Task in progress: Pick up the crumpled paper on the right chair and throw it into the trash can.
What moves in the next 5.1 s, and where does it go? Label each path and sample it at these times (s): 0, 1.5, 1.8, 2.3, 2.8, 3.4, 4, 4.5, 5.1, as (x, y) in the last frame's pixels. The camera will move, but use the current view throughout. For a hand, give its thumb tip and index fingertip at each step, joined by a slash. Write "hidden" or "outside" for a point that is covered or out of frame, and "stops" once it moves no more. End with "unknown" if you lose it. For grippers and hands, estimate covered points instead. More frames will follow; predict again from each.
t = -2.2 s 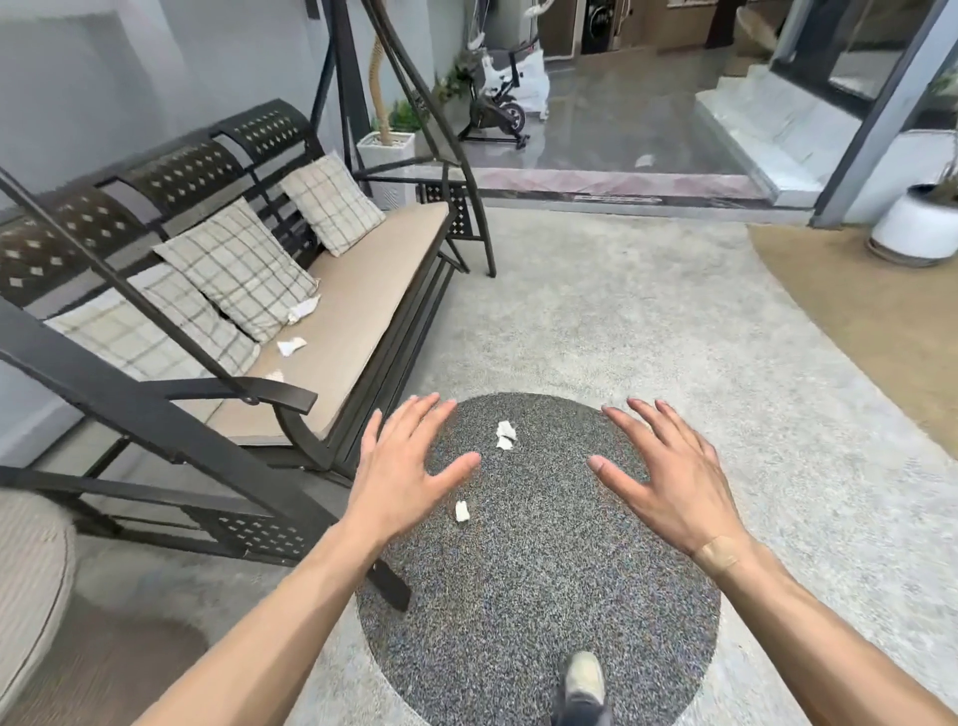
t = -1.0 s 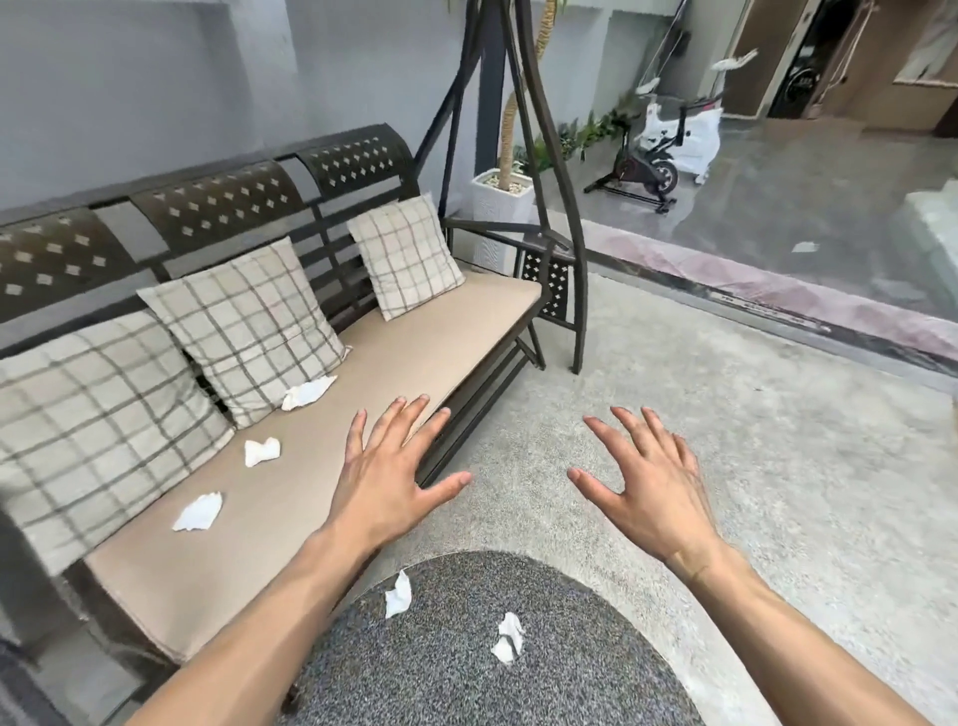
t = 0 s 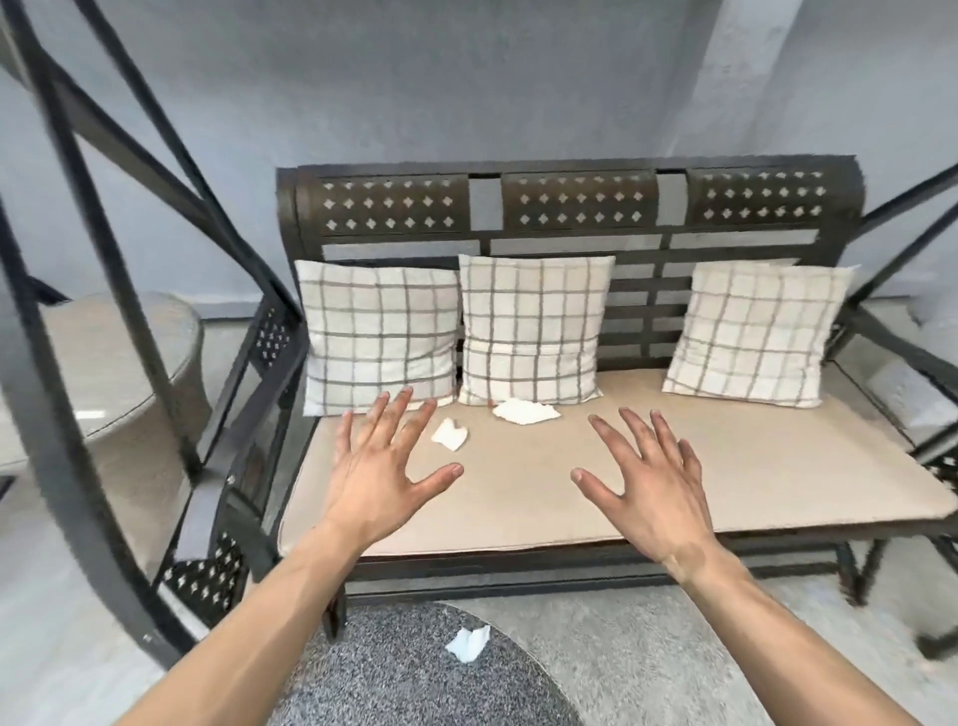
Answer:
crumpled white paper: (378, 446) (378, 446) (384, 447) (390, 448) (445, 418) (493, 416) (480, 411) (440, 371) (423, 361)
folded white paper scrap: (449, 434) (449, 434) (445, 435) (449, 447) (523, 417) hidden hidden hidden hidden
large crumpled white paper: (525, 410) (525, 410) (525, 410) (525, 410) (525, 410) (515, 413) (529, 406) (500, 379) (463, 363)
left hand: (456, 464)/(430, 396) (393, 440)/(373, 420) (390, 459)/(376, 442) (383, 452)/(380, 450) (439, 413)/(443, 418) (504, 414)/(500, 409) (482, 406)/(480, 409) (444, 384)/(442, 378) (409, 374)/(425, 359)
right hand: (579, 470)/(597, 416) (461, 438)/(466, 416) (444, 451)/(444, 425) (451, 442)/(448, 439) (528, 420)/(519, 413) (520, 419)/(532, 412) (536, 413)/(533, 411) (502, 393)/(488, 380) (466, 370)/(465, 357)

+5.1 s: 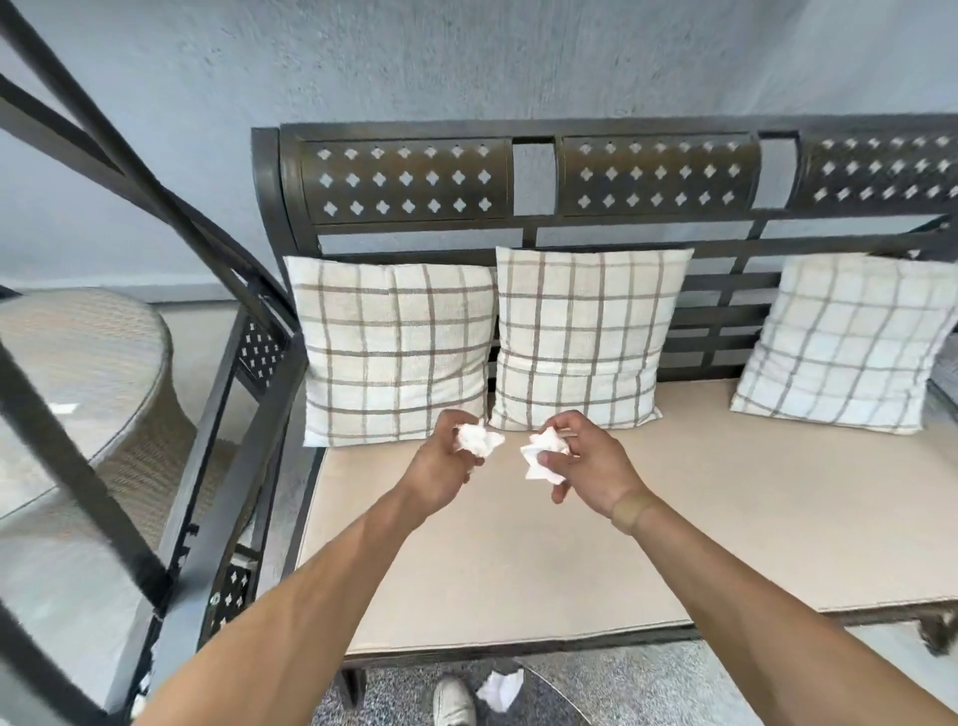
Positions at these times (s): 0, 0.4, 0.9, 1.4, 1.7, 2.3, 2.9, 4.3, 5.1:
crumpled white paper: (479, 439) (500, 562) outside hidden hidden hidden hidden outside outside
large crumpled white paper: (545, 455) (608, 574) outside hidden hidden hidden hidden outside outside
left hand: (459, 459)/(482, 437) (491, 581)/(513, 545) outside unknown
right hand: (545, 460)/(545, 442) (598, 565)/(585, 557) outside outside unknown

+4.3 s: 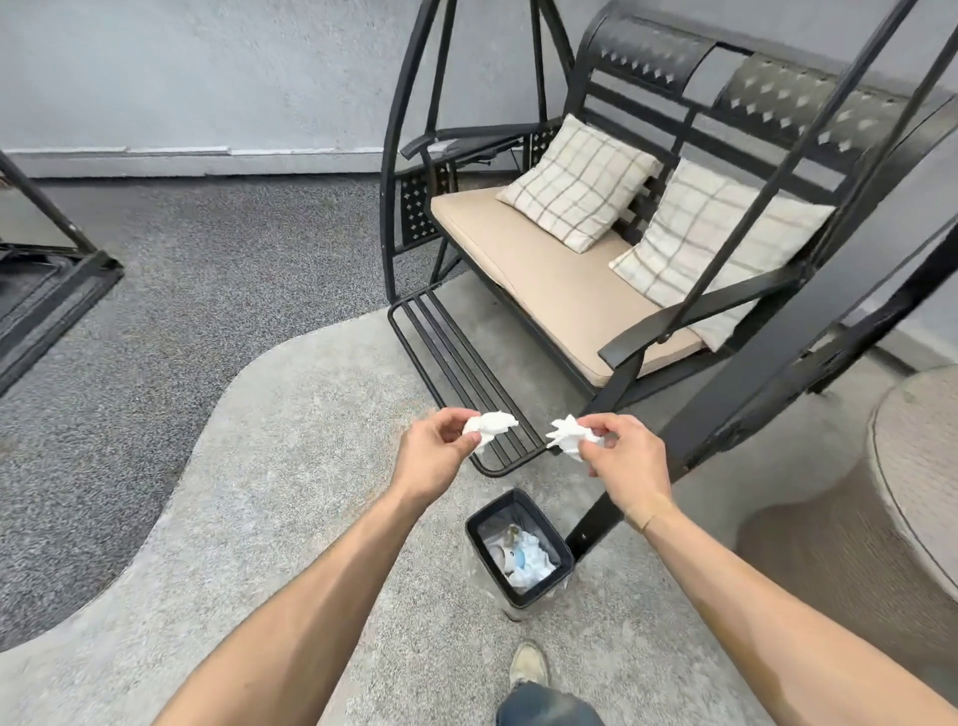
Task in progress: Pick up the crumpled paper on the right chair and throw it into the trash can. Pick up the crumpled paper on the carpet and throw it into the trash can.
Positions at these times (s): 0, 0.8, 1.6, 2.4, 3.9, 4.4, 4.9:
crumpled white paper: (489, 428) (489, 507) hidden hidden hidden hidden hidden
large crumpled white paper: (572, 436) (532, 531) hidden hidden hidden hidden hidden
left hand: (477, 439)/(481, 422) (484, 513)/(482, 504) (510, 476)/(508, 470) (756, 443)/(775, 375) unknown
right hand: (583, 441)/(574, 424) (535, 531)/(542, 525) (559, 490)/(567, 480) (820, 499)/(874, 470) unknown

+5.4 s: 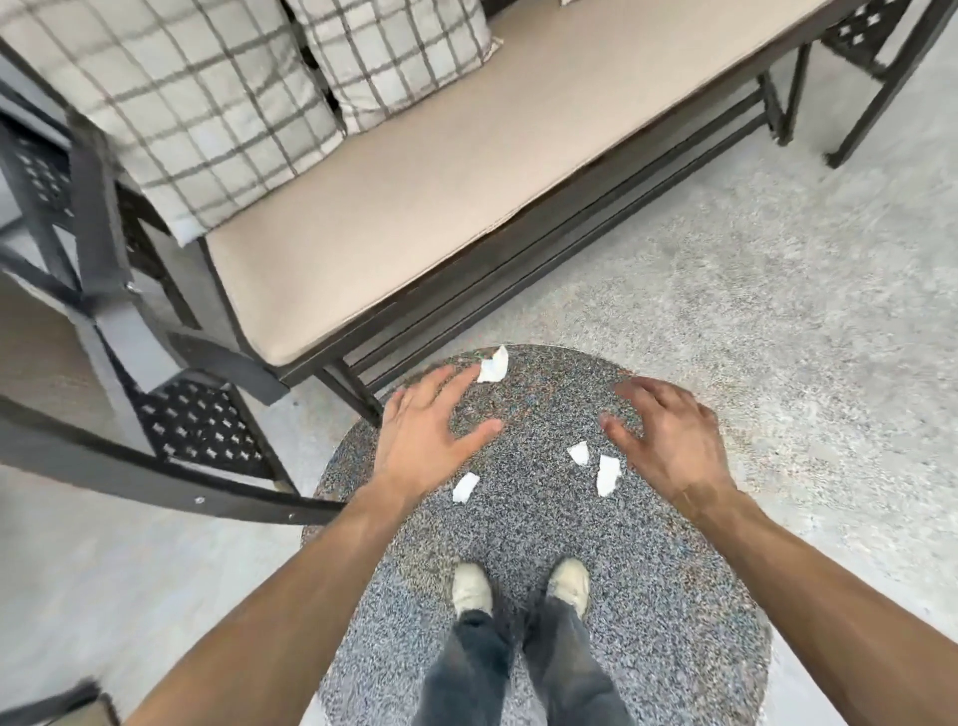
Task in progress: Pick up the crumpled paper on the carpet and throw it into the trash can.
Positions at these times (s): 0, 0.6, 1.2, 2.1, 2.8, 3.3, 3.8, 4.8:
small oblong white paper scrap: (465, 486) (465, 486) (468, 488) (480, 405) (501, 377) (501, 397) hidden hidden
pointed crumpled white paper: (493, 365) (493, 365) (493, 365) (493, 365) (500, 357) (503, 386) (491, 403) outside
narrow crumpled white paper: (608, 475) (608, 475) (605, 473) (575, 462) (574, 459) (571, 458) (545, 429) outside
left hand: (502, 420)/(476, 358) (491, 469)/(479, 432) (465, 506)/(482, 481) (479, 406)/(485, 405) (498, 385)/(501, 377) (502, 405)/(504, 391) (495, 415)/(493, 398) outside
right hand: (603, 416)/(614, 385) (567, 459)/(577, 438) (594, 495)/(598, 466) (579, 463)/(574, 459) (576, 454)/(574, 450) (577, 456)/(570, 447) (559, 434)/(542, 421) (159, 39)/outside

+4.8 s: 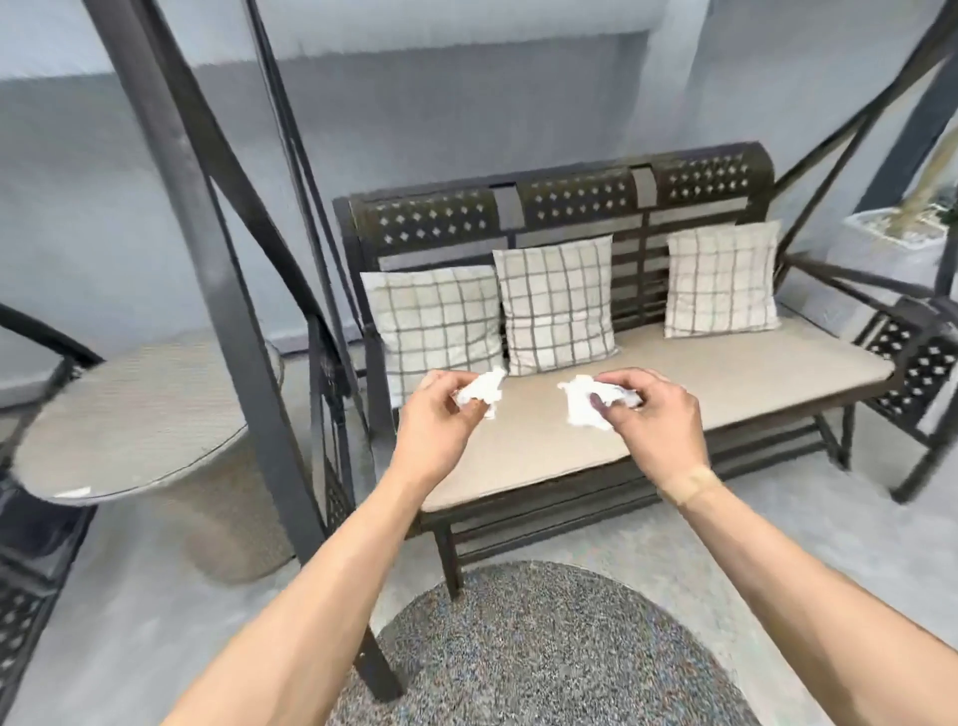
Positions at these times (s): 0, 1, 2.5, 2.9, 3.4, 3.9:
pointed crumpled white paper: (482, 391) outside hidden outside outside outside
narrow crumpled white paper: (593, 400) outside outside outside outside outside
left hand: (482, 403)/(488, 386) outside unknown
right hand: (595, 402)/(592, 386) outside outside outside outside outside

